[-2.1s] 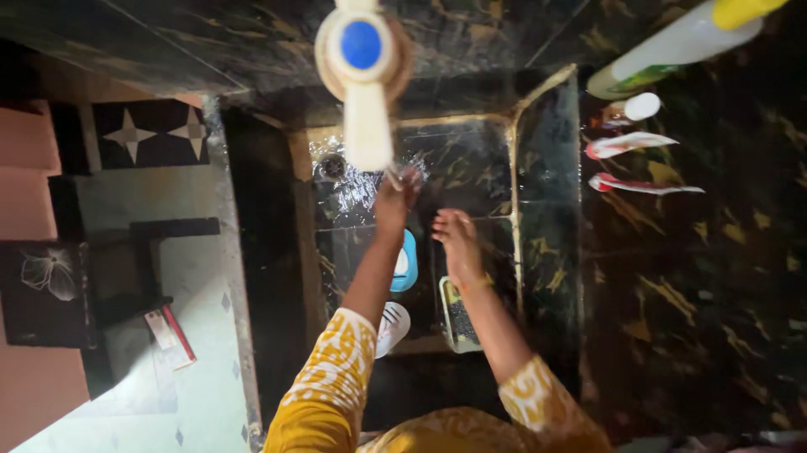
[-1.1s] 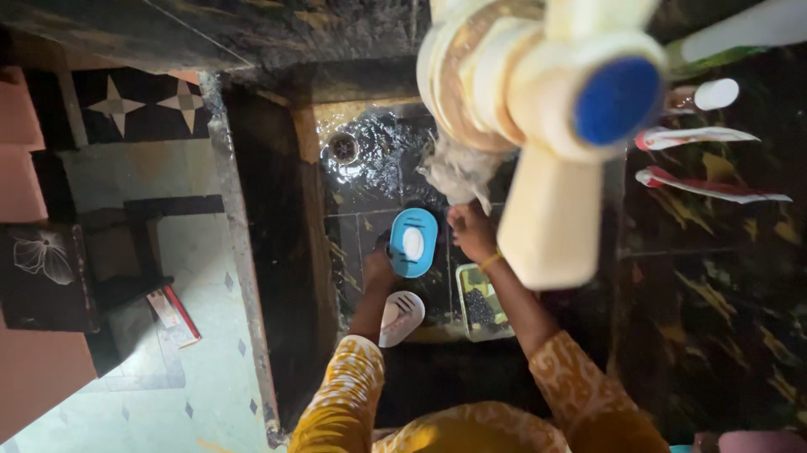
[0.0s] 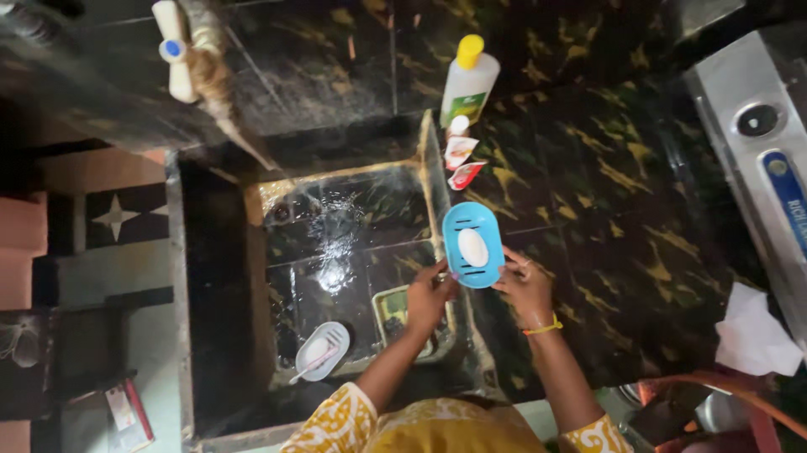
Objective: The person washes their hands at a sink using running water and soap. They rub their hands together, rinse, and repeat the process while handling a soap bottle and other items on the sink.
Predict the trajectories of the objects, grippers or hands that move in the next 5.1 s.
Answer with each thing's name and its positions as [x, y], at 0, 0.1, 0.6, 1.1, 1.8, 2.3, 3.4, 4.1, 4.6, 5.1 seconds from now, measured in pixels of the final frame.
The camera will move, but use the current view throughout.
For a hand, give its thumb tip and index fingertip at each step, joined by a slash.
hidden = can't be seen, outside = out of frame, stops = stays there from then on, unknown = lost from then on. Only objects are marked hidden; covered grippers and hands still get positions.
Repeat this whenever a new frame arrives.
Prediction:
blue soap dish with soap: [473, 245] [489, 234] [508, 146] [499, 120] [510, 117] stops
pink toothbrush: [313, 366] [313, 366] [313, 366] [313, 366] [313, 366] [313, 366] [313, 366] [313, 366] [327, 351] [299, 219]
red toothpaste tube: [465, 175] [465, 175] [465, 175] [465, 175] [459, 160] [482, 140] [477, 141] [500, 145] stops
left hand: [454, 276]/[448, 259] [468, 265]/[462, 247] [490, 181]/[484, 171] [487, 172]/[481, 160] [392, 308]/[397, 303] [376, 285]/[376, 280] [374, 200]/[372, 197] [348, 276]/[343, 274] [333, 362]/[326, 363] [344, 215]/[347, 206]
right hand: [500, 267]/[500, 249] [513, 257]/[511, 244] [533, 169]/[533, 159] [530, 147]/[534, 138] [448, 178]/[462, 165] [470, 158]/[488, 157] [470, 169]/[497, 162] [393, 306]/[392, 303] [391, 334]/[391, 328] [359, 230]/[354, 242]

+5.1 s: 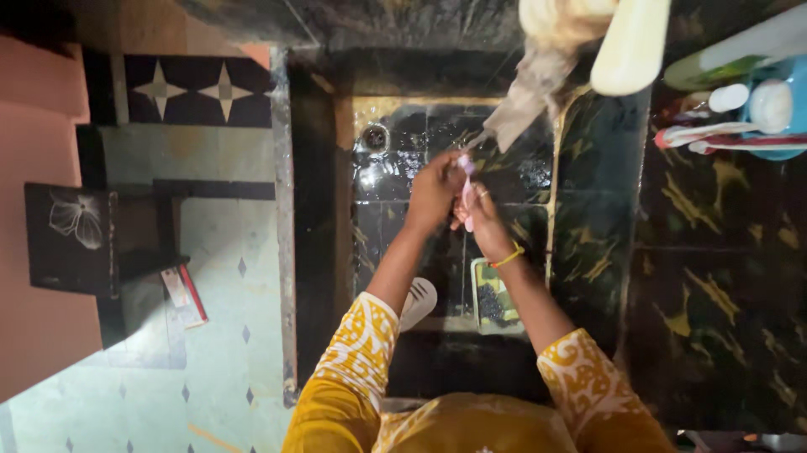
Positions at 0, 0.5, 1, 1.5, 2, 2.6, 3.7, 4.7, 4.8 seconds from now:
pink toothbrush: [468, 195] [477, 160] [457, 163] [459, 160] [447, 126] [435, 168] [794, 133] [803, 95] [803, 95]
left hand: [465, 169]/[467, 156] [469, 144]/[477, 134] [450, 133]/[462, 145] [455, 134]/[457, 133] [439, 126]/[453, 118] [401, 134]/[416, 136] [506, 219]/[513, 218] [446, 197]/[454, 198] [442, 171]/[449, 168]
right hand: [476, 191]/[463, 202] [486, 158]/[477, 191] [468, 167]/[461, 193] [466, 157]/[448, 172] [452, 137]/[450, 129] [445, 199]/[444, 196] [748, 164]/[757, 155] [635, 223]/[639, 223] [564, 275]/[566, 270]

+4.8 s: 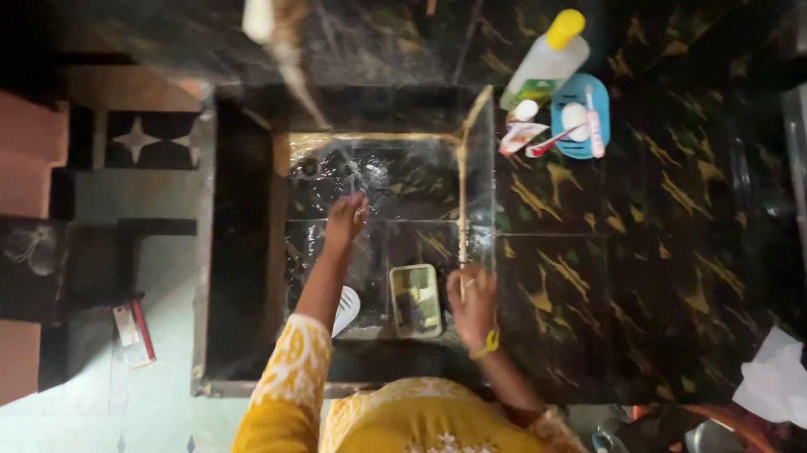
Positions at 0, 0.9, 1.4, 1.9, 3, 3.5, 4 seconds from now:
white slotted soap dish: [343, 310] [347, 324] [352, 311] [353, 224] [361, 164] [345, 173] [326, 170]
white oval soap bar: [324, 319] [324, 319] [333, 310] [332, 232] [525, 206] [530, 198] [530, 198]
left hand: [357, 200]/[365, 199] [325, 324]/[326, 326] [338, 307]/[338, 301] [344, 254]/[339, 249] [333, 177]/[329, 172] [327, 183]/[327, 169] [330, 186]/[331, 168]
right hand: [454, 282]/[456, 278] [384, 325]/[384, 321] [389, 293]/[390, 288] [350, 252]/[357, 224] [530, 208]/[544, 197] [366, 184]/[360, 181] [345, 157]/[352, 158]

